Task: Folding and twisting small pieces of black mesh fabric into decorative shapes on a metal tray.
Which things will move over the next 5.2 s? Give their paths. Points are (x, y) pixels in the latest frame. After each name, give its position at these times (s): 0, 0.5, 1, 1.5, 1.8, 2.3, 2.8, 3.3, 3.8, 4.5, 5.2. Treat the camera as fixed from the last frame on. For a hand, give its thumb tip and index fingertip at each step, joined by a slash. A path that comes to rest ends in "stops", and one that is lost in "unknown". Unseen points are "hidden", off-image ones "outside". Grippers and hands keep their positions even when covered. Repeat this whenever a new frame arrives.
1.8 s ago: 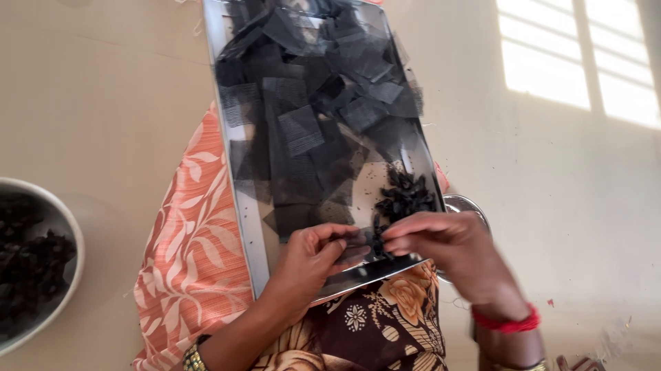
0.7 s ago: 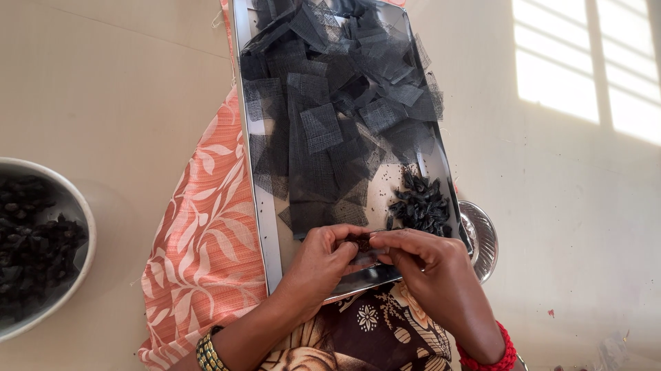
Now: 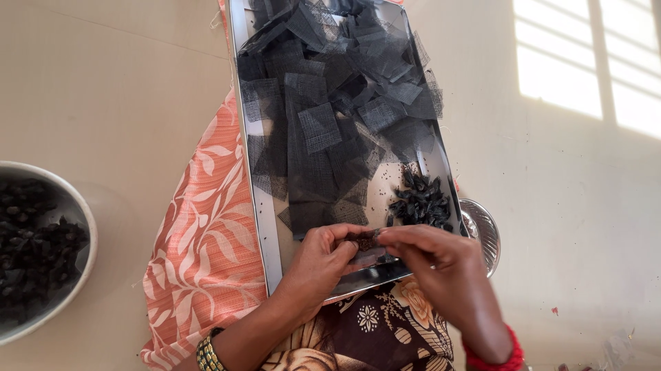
small black mesh square: (365, 247) (362, 247) (366, 241) (366, 244) (369, 242) (377, 235) (380, 244) (378, 248) (383, 242) (376, 249) (383, 244)
left hand: (359, 242)/(377, 236) (354, 238)/(371, 233) (357, 234)/(372, 230) (359, 237)/(372, 234) (360, 238)/(371, 234) (371, 237)/(372, 223) (373, 242)/(378, 238) (374, 245)/(374, 239) (373, 239)/(379, 232) (372, 246)/(375, 238) (384, 253)/(388, 239)
right hand: (399, 246)/(386, 233) (494, 231)/(493, 224) (384, 261)/(377, 237) (382, 246)/(374, 238) (386, 241)/(379, 235) (396, 236)/(390, 226) (390, 244)/(383, 235) (383, 247)/(375, 231) (397, 242)/(390, 232) (388, 253)/(379, 241) (394, 243)/(388, 238)

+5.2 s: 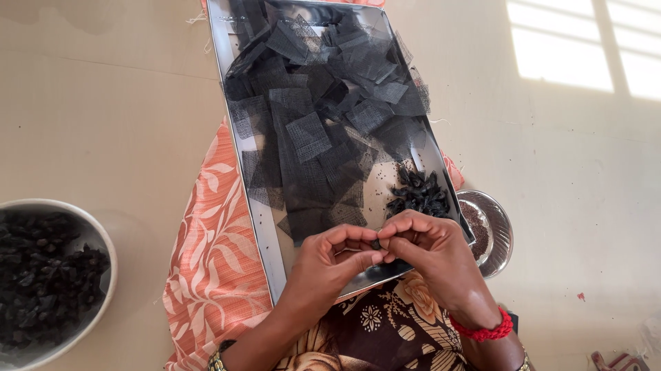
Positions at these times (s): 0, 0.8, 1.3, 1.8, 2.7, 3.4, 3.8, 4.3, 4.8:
small black mesh square: (376, 245) (379, 250) (383, 244) (390, 250) (395, 258) (394, 270) hidden hidden hidden
left hand: (377, 255)/(380, 240) (372, 249)/(377, 245) (379, 254)/(385, 246) (381, 257)/(388, 248) (390, 268)/(395, 255) (386, 275)/(383, 272) (334, 225)/(340, 213) (331, 229)/(331, 209) (320, 222)/(323, 207)
right hand: (387, 243)/(380, 239) (384, 268)/(381, 245) (391, 253)/(386, 245) (397, 250)/(389, 247) (402, 261)/(394, 256) (398, 268)/(392, 263) (430, 227)/(428, 213) (350, 246)/(349, 239) (347, 252)/(350, 233)

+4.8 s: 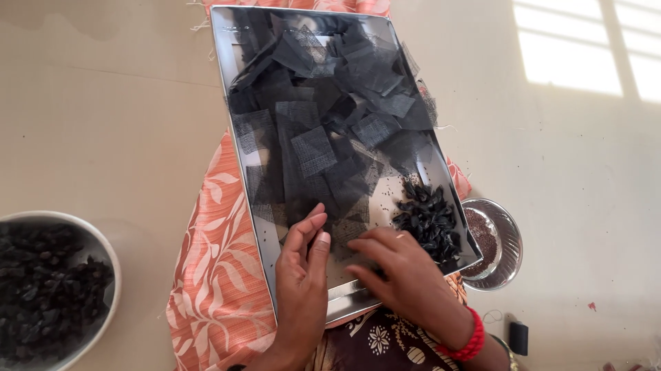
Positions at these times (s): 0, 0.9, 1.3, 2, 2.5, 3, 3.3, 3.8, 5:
small black mesh square: (346, 239) (363, 227) (375, 246) (405, 271) (399, 272) (395, 276) (393, 272) stops
left hand: (324, 235)/(327, 219) (356, 238)/(359, 224) (360, 242)/(373, 233) (395, 265)/(409, 265) (388, 265)/(401, 265) (384, 272)/(397, 270) (382, 265)/(399, 265) (392, 271)/(408, 265) (386, 270)/(402, 265)
right hand: (352, 268)/(355, 247) (370, 260)/(369, 245) (490, 205)/(489, 193) (481, 263)/(485, 243) (472, 269)/(477, 253) (493, 255)/(488, 251) (557, 230)/(550, 223) (416, 268)/(401, 262) (416, 279)/(404, 263)

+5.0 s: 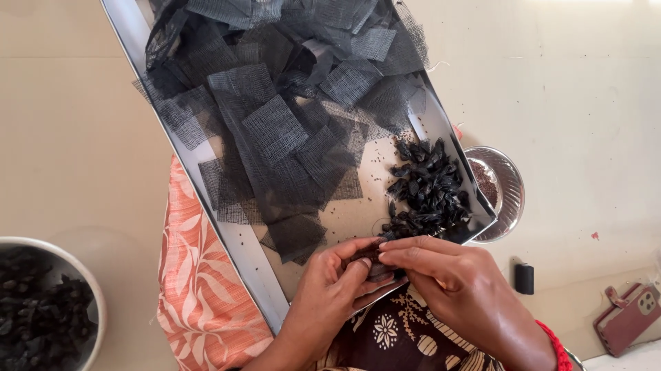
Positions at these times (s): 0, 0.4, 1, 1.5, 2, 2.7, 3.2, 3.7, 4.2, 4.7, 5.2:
small black mesh square: (373, 259) (376, 257) (378, 257) (375, 257) (376, 259) (372, 259) (372, 258) (375, 253) (378, 242) (380, 243) (379, 248)
left hand: (369, 259)/(388, 248) (366, 258)/(384, 246) (365, 261)/(384, 250) (362, 259)/(380, 248) (363, 258)/(382, 249) (360, 258)/(381, 250) (360, 256)/(378, 250) (364, 252)/(373, 246) (359, 246)/(370, 237) (372, 257)/(371, 241) (372, 256)/(376, 249)
right hand: (403, 271)/(386, 255) (417, 256)/(401, 246) (499, 201)/(487, 188) (429, 268)/(409, 243) (413, 269)/(387, 248) (410, 274)/(387, 254) (407, 277)/(382, 254) (401, 258)/(389, 247) (405, 240)/(395, 233) (409, 245)/(398, 237) (394, 253)/(389, 242)

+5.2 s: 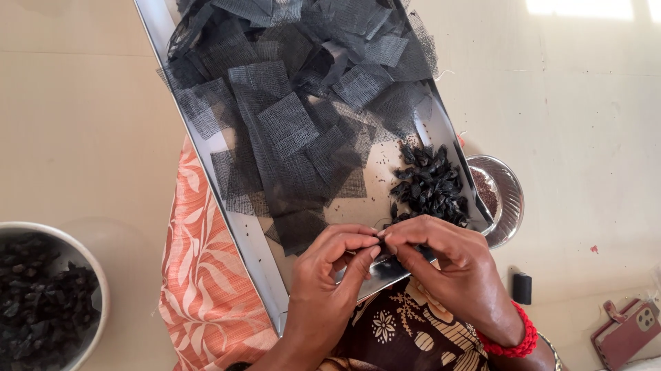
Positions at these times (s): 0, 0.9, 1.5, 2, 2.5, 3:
small black mesh square: (382, 244) (389, 243) (389, 258) (386, 262) (391, 255) (397, 261)
left hand: (375, 252)/(379, 245) (364, 244)/(375, 228) (381, 258)/(382, 252) (380, 258)/(382, 253) (387, 264)/(390, 252) (389, 267)/(396, 255)
right hand: (397, 251)/(392, 239) (410, 242)/(402, 236) (398, 260)/(390, 249) (387, 282)/(382, 254) (402, 254)/(391, 242) (408, 273)/(401, 257)

